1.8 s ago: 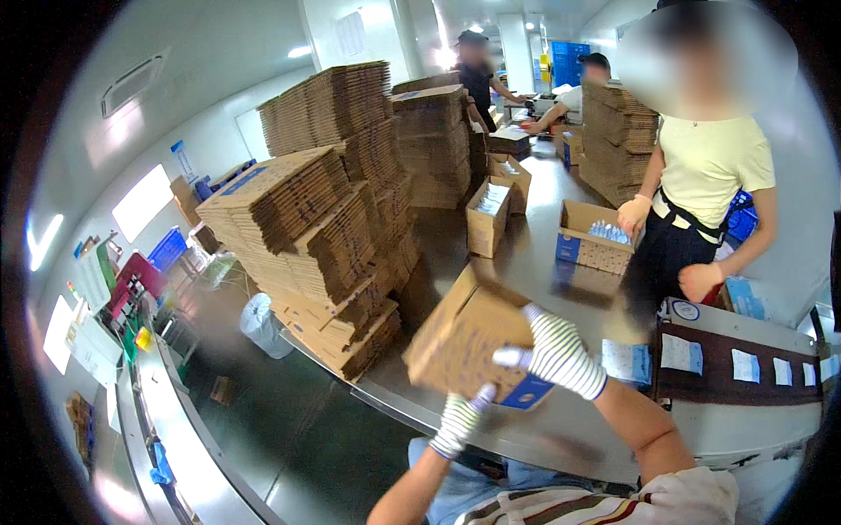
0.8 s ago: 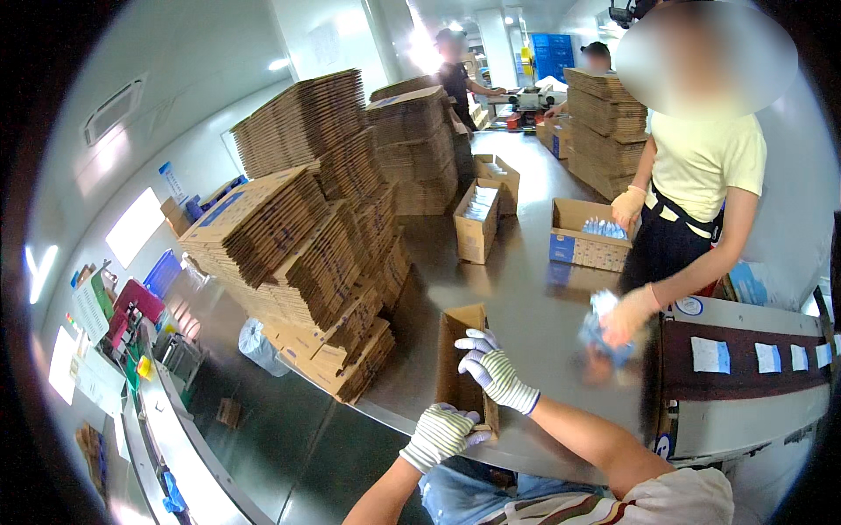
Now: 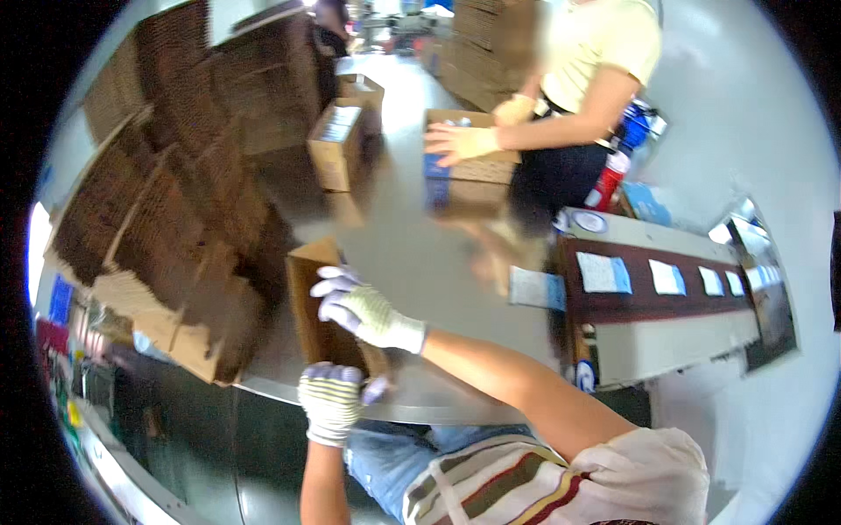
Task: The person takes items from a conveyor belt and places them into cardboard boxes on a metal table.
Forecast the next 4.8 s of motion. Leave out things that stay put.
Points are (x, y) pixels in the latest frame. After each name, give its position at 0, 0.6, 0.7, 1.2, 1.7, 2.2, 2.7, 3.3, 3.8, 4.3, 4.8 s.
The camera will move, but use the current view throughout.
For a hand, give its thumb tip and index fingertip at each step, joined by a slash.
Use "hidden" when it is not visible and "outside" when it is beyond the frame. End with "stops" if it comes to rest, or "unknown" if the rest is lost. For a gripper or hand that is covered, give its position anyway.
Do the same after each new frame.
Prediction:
brown cardboard box with blue label: (334, 312) (345, 310) (346, 310) (356, 306) (352, 314) (347, 315) (344, 317) (337, 308) (348, 328) (345, 313) (354, 325)
bunch of blue and white packets: (536, 289) (536, 289) (536, 289) (536, 289) (536, 289) (543, 295) (501, 353) (345, 346) (370, 366) (392, 365) (403, 378)
left hand: (385, 381)/(355, 385) (404, 364)/(378, 375) (404, 363)/(377, 374) (402, 362)/(376, 371) (402, 371)/(376, 380) (402, 372)/(377, 379) (410, 373)/(389, 361) (414, 380)/(404, 366) (358, 321)/(355, 321) (384, 359)/(372, 359) (397, 373)/(380, 365)
right hand: (333, 314)/(331, 317) (432, 392)/(427, 375) (446, 402)/(440, 384) (540, 313)/(536, 298) (578, 254)/(577, 245) (546, 306)/(537, 277) (507, 363)/(489, 347) (375, 358)/(356, 314) (394, 391)/(365, 327) (402, 403)/(394, 382) (554, 269)/(554, 254)

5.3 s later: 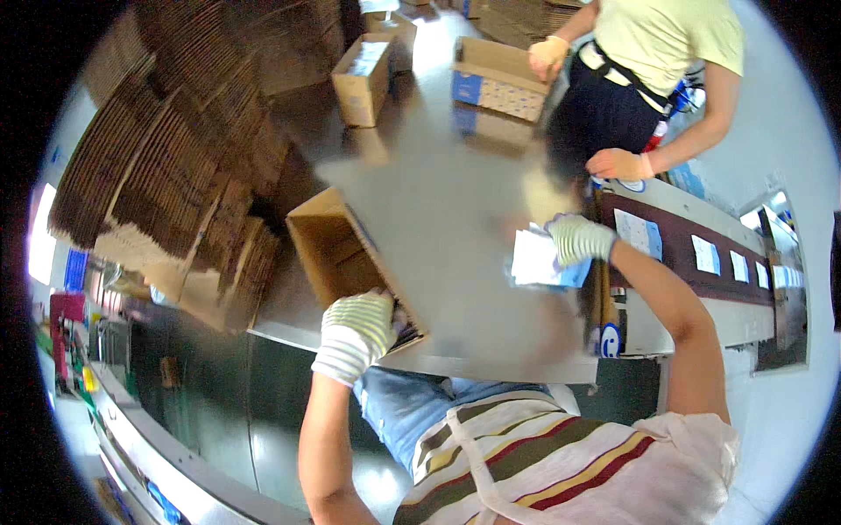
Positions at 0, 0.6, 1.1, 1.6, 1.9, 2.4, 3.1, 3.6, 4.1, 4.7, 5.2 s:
brown cardboard box with blue label: (350, 269) (374, 277) (363, 275) (362, 274) (348, 268) (365, 271) (365, 273) stops
bunch of blue and white packets: (401, 325) (414, 313) (420, 316) (380, 332) (362, 340) (391, 344) (397, 341) (400, 339) (402, 339) (381, 344) (379, 348)
bunch of blue and white packets: (548, 259) (315, 256) (316, 268) (362, 292) (359, 308) (401, 321) (401, 323) (402, 322) (402, 321) (393, 323) (393, 327)
left hand: (402, 316)/(384, 311) (413, 301)/(392, 297) (413, 307)/(402, 294) (358, 242)/(351, 240) (366, 283)/(363, 284) (397, 290)/(383, 273) (396, 288)/(380, 270) (399, 287)/(381, 272) (397, 289)/(381, 273) (382, 298)/(371, 275) (383, 300)/(371, 276)
right hand: (559, 270)/(554, 236) (344, 271)/(338, 201) (352, 256)/(351, 232) (374, 325)/(359, 251) (389, 354)/(379, 345) (468, 355)/(462, 328) outside outside (492, 511)/(442, 502) (483, 330)/(479, 312) (680, 252)/(669, 224)

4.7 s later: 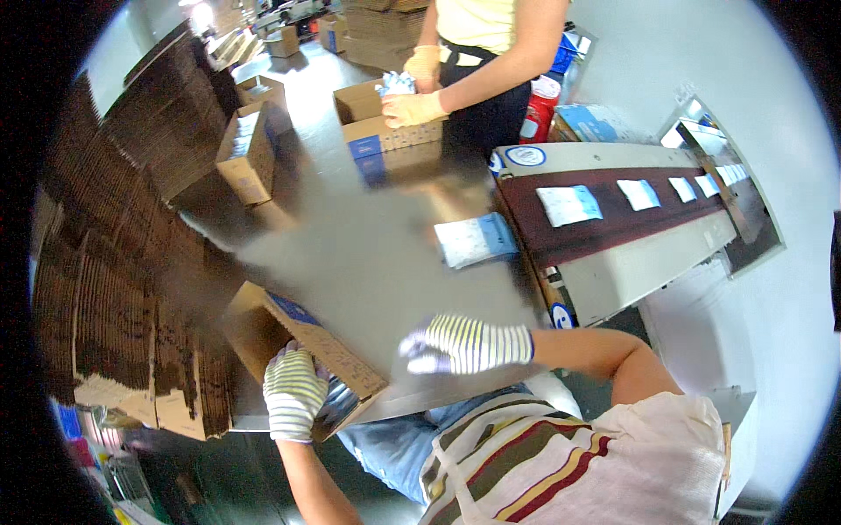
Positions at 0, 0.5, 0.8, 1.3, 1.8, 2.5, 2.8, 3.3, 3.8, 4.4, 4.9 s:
brown cardboard box with blue label: (302, 354) (300, 354) (301, 355) (293, 357) (312, 388) (307, 350) (298, 349) (286, 356) (234, 284) (251, 155) (254, 135)
bunch of blue and white packets: (336, 409) (336, 414) (342, 411) (348, 406) (351, 404) (359, 393) (354, 398) (346, 407) (268, 322) hidden hidden
bunch of blue and white packets: (335, 390) (336, 393) (337, 392) (342, 388) (344, 387) (340, 377) (338, 372) (335, 364) (257, 294) hidden hidden
bunch of blue and white packets: (476, 240) (476, 240) (476, 240) (466, 299) (219, 342) (252, 333) (261, 329) (275, 325) (223, 262) hidden hidden
left hand: (320, 369)/(303, 352) (322, 371)/(304, 353) (325, 369)/(307, 352) (329, 362)/(310, 347) (330, 354)/(308, 343) (346, 347)/(330, 339) (343, 354)/(336, 348) (313, 354)/(300, 320) (272, 386)/(248, 370) (326, 406)/(309, 389) (272, 382)/(255, 356)
right hand: (416, 366)/(408, 350) (598, 203)/(577, 181) (541, 212)/(531, 198) (484, 305)/(468, 275) (251, 346)/(228, 307) (280, 332)/(254, 279) (342, 414)/(305, 381) (374, 451)/(337, 416) (279, 349)/(274, 338) (248, 184)/(233, 168) (338, 323)/(328, 297)

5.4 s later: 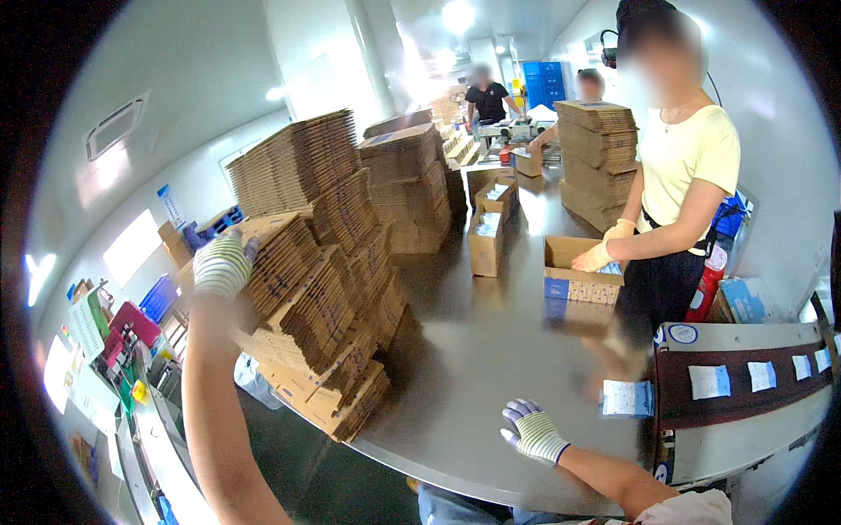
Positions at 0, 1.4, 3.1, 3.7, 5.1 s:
brown cardboard box with blue label: (236, 240) (206, 268) (192, 208) (226, 221) (462, 411)
left hand: (249, 242)/(235, 228) (246, 267)/(260, 244) (171, 234)/(165, 221) (197, 390)/(167, 372) (433, 425)/(413, 421)
right hand: (506, 430)/(509, 410) (528, 397)/(513, 365) unknown

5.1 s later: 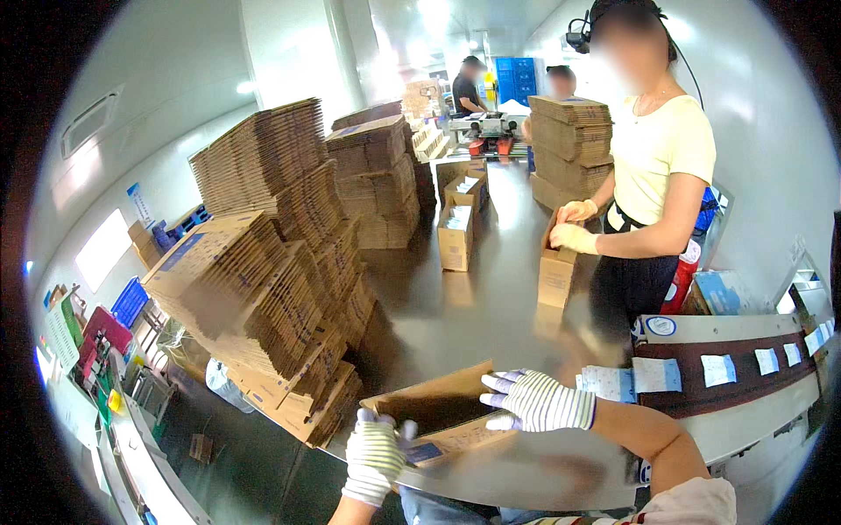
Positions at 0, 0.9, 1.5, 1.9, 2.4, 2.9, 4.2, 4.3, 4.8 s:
brown cardboard box with blue label: (436, 413) (412, 392) (470, 458) (467, 422) (443, 407) (431, 405) (416, 420) (416, 420) (423, 417)
bunch of blue and white packets: (608, 385) (608, 385) (608, 385) (608, 385) (602, 387) (523, 426) (435, 475) (435, 472) (467, 459)
left hand: (407, 430)/(387, 427) (416, 414)/(400, 399) (387, 489)/(378, 465) (435, 485)/(448, 470) (453, 479)/(455, 467) (461, 465)/(457, 454) (439, 433)/(436, 433) (445, 444)/(443, 441) (463, 453)/(448, 446)
right hand: (491, 423)/(489, 396) (494, 373)/(508, 333) (487, 483)/(490, 459) (502, 435)/(493, 418) (634, 390)/(610, 376) (544, 440)/(531, 408) (450, 498)/(435, 444) (449, 488)/(437, 439) (512, 383)/(500, 377)

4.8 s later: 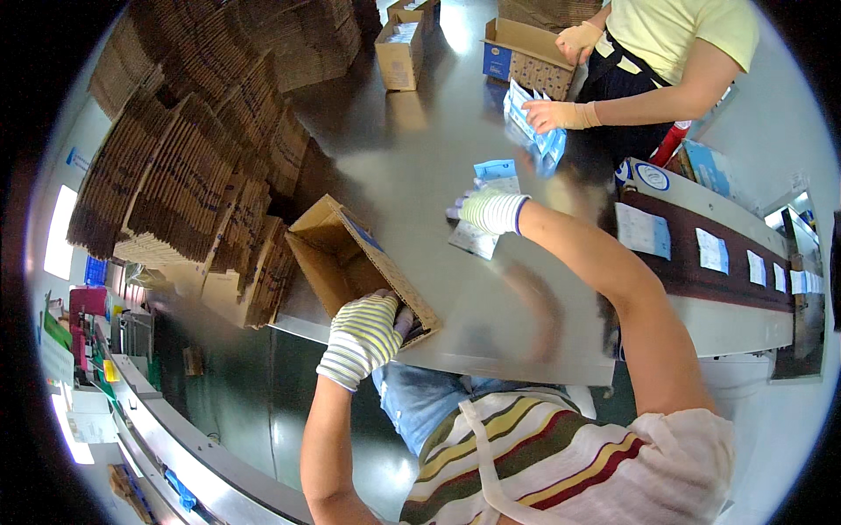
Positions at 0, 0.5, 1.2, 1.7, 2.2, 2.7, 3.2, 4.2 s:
bunch of blue and white packets: (411, 324) (412, 321) (417, 327) (406, 331) (415, 325) (417, 321) (394, 330) hidden
bunch of blue and white packets: (484, 213) (507, 196) (647, 205) (574, 251) (462, 265) (325, 272) (369, 277) hidden
left hand: (409, 314)/(393, 304) (411, 310)/(395, 305) (410, 313)/(395, 300) (402, 315)/(388, 306) (415, 309)/(400, 305) (422, 305)/(405, 290) (366, 230)/(359, 230) (405, 302)/(383, 282)
right hand: (468, 219)/(454, 211) (506, 198)/(491, 184) (660, 194)/(647, 174) (592, 255)/(589, 236) (480, 288)/(463, 249) (364, 282)/(344, 230) (377, 291)/(362, 217) (403, 360)/(409, 347)

